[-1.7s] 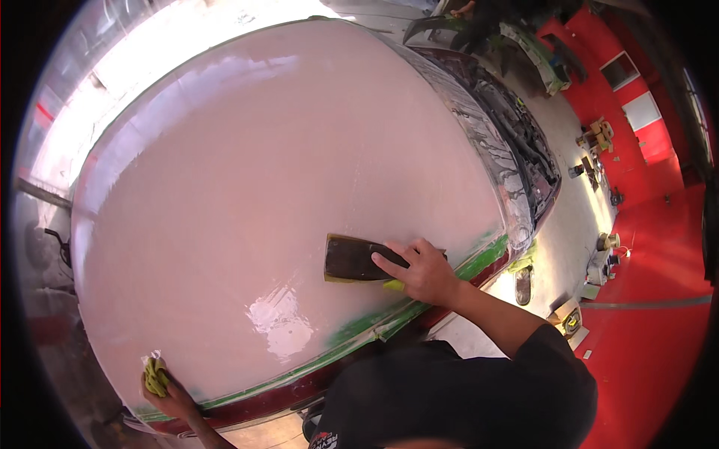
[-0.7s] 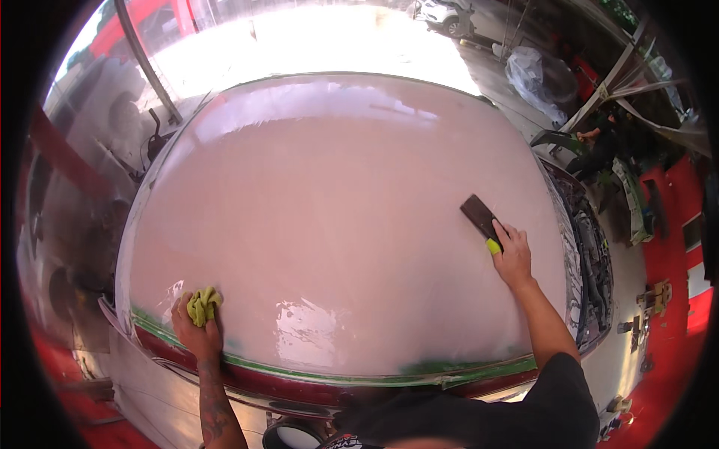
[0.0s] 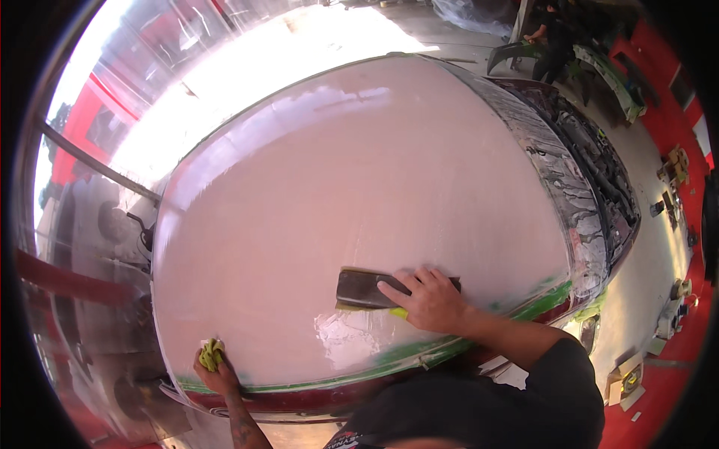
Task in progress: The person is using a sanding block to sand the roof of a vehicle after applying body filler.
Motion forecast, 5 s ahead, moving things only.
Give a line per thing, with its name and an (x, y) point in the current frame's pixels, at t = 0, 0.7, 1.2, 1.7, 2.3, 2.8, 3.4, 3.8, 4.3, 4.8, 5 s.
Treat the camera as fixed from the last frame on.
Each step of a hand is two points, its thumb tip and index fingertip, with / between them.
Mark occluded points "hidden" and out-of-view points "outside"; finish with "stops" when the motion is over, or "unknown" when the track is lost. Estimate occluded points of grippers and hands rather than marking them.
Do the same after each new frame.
black sanding block: (393, 291) (372, 315) (381, 153) (356, 227) (376, 320) (300, 211) (266, 183) (389, 293) (282, 185) (304, 195) (267, 169)
yellow-green rag: (211, 355) (216, 349) (220, 349) (222, 353) (226, 344) (223, 344) (225, 346) (224, 349) stops
left hand: (217, 357)/(199, 351) (220, 354)/(204, 345) (224, 352)/(206, 346) (225, 356)/(207, 348) (230, 348)/(210, 341) (229, 348)/(208, 339) (229, 351)/(208, 342) (227, 352)/(208, 344) stops
right hand: (406, 307)/(384, 287) (386, 322)/(364, 302) (382, 165)/(373, 144) (367, 239)/(347, 223) (405, 327)/(366, 324) (317, 223)/(294, 208) (276, 193)/(262, 182) (418, 287)/(375, 293) (296, 188)/(274, 183) (324, 191)/(298, 192) (277, 173)/(258, 168)

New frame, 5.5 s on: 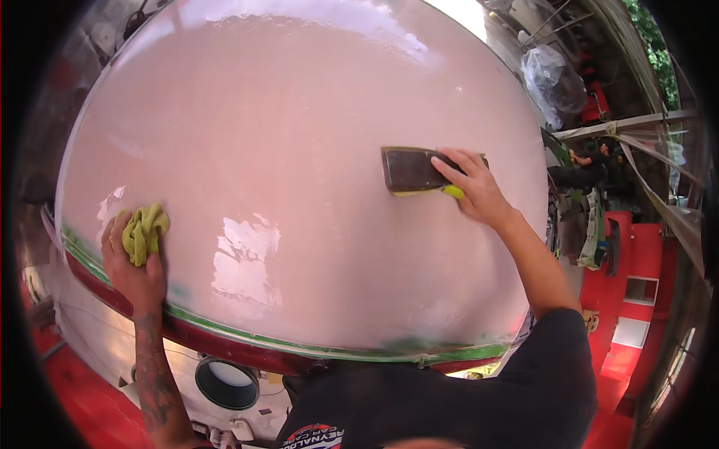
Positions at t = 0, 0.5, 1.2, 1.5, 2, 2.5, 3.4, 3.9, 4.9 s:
black sanding block: (433, 171) (434, 171) (384, 104) (418, 242) (362, 131) (354, 62) (335, 54) (410, 181) (366, 43)
yellow-green rag: (144, 231) (144, 227) (149, 226) (148, 229) (150, 224) (150, 225) (154, 220) (151, 226) (148, 227)
left hand: (145, 236)/(127, 213) (147, 231)/(129, 209) (148, 233)/(131, 206) (147, 238)/(129, 210) (151, 232)/(133, 206) (153, 232)/(132, 205) (156, 229)/(137, 201) (152, 231)/(134, 205) (149, 231)/(132, 205)
right hand: (452, 186)/(433, 160) (447, 191)/(434, 164) (398, 124)/(379, 99) (445, 251)/(414, 239) (380, 151)/(354, 128) (368, 75)/(350, 50) (343, 68)/(331, 47) (424, 200)/(411, 174) (376, 55)/(364, 35)

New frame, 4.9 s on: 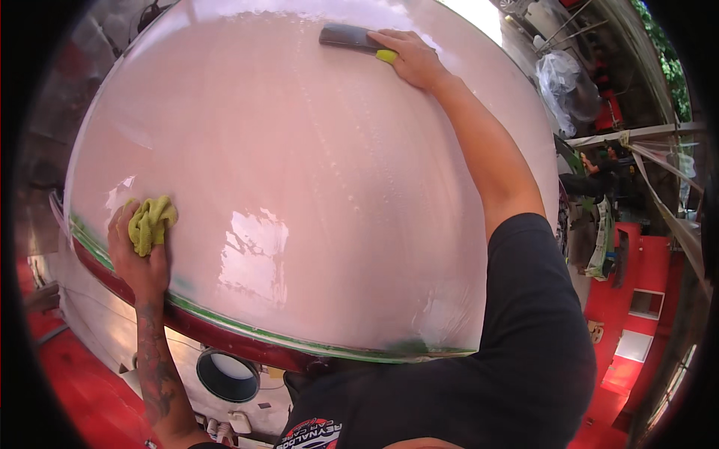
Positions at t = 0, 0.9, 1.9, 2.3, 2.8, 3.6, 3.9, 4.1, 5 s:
black sanding block: (371, 42) (413, 70) (445, 271) (415, 130) (368, 310) (369, 281) (356, 89) (352, 70) (388, 128)
right hand: (381, 54)/(369, 34) (420, 86)/(413, 63) (457, 266)/(456, 239) (423, 152)/(417, 122) (395, 313)/(367, 291) (394, 289)/(363, 267) (372, 113)/(357, 83) (360, 92)/(351, 64) (403, 154)/(388, 126)

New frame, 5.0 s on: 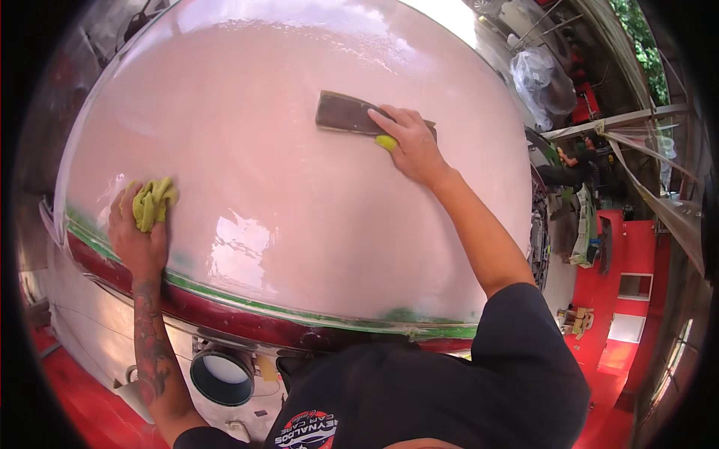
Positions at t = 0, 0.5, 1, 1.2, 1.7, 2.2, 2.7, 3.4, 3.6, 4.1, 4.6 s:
black sanding block: (374, 119) (419, 103) (426, 282) (462, 199) (420, 266) (501, 214) (509, 230) (513, 235) (515, 231) (502, 217) (461, 260)
yellow-green rag: (153, 202) (148, 206) (137, 204) (135, 204) (136, 198) (137, 197) (129, 198) stops
left hand: (153, 208)/(139, 182) (148, 213)/(135, 185) (138, 209)/(125, 185) (136, 211)/(122, 185) (136, 208)/(124, 178) (138, 203)/(124, 178) (132, 201)/(119, 180) stops
right hand: (388, 142)/(374, 116) (428, 124)/(424, 101) (436, 293)/(430, 269) (465, 219)/(470, 196) (426, 289)/(436, 260) (490, 233)/(502, 215) (497, 249)/(511, 232) (505, 256)/(517, 241) (506, 247)/(517, 232) (495, 238)/(507, 216) (460, 279)/(475, 254)

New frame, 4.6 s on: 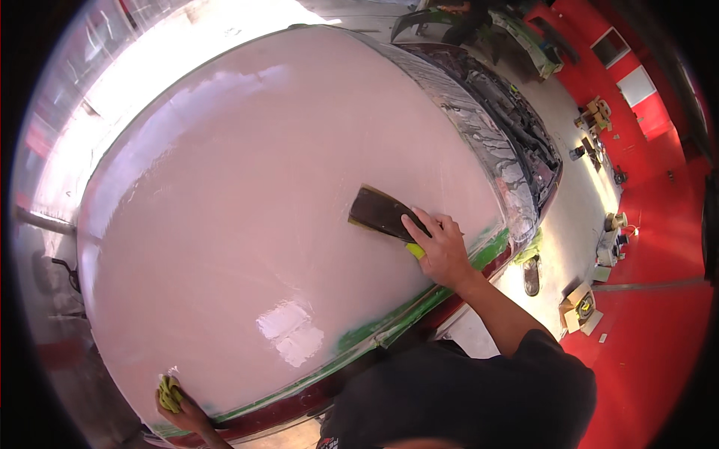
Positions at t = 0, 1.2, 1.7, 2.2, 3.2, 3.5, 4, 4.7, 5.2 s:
black sanding block: (401, 221) (381, 92) (393, 227) (374, 140) (410, 264) (317, 127) (338, 308) (289, 343) (193, 206)
yellow-green rag: (170, 393) (173, 393) (171, 395) (172, 390) (172, 392) (174, 393) (174, 388) (174, 380) (177, 380)
right hand: (419, 235)/(406, 205) (391, 115)/(384, 94) (419, 233)/(390, 220) (392, 160)/(375, 138) (438, 265)/(413, 245) (338, 144)/(324, 121) (369, 305)/(332, 294) (320, 334)/(279, 335) (213, 221)/(192, 206)

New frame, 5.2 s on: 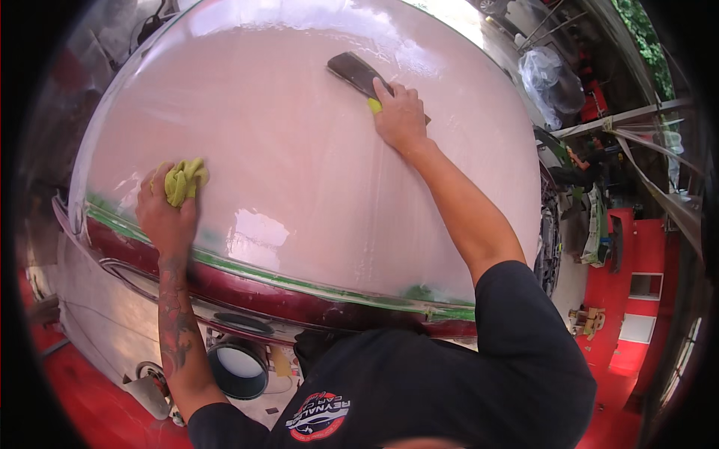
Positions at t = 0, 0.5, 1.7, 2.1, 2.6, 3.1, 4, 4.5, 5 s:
black sanding block: (375, 88) (339, 126) (411, 137) (393, 91) (445, 184) (384, 58) (439, 97) (474, 155) (466, 214)
yellow-green rag: (184, 180) (181, 186) (179, 184) (178, 187) (174, 189) (171, 191) (166, 189) (155, 194) (158, 189)
left hand: (183, 187)/(169, 163) (180, 193)/(165, 167) (176, 193)/(163, 167) (178, 190)/(166, 167) (175, 192)/(161, 169) (173, 196)/(159, 172) (167, 199)/(154, 171) (156, 199)/(144, 177) (159, 197)/(148, 172)
right hand: (375, 112)/(373, 87) (354, 150)/(347, 121) (430, 159)/(416, 134) (414, 107)/(400, 86) (459, 193)/(449, 169) (396, 73)/(385, 56) (446, 116)/(442, 96) (484, 175)/(481, 152) (483, 227)/(476, 200)

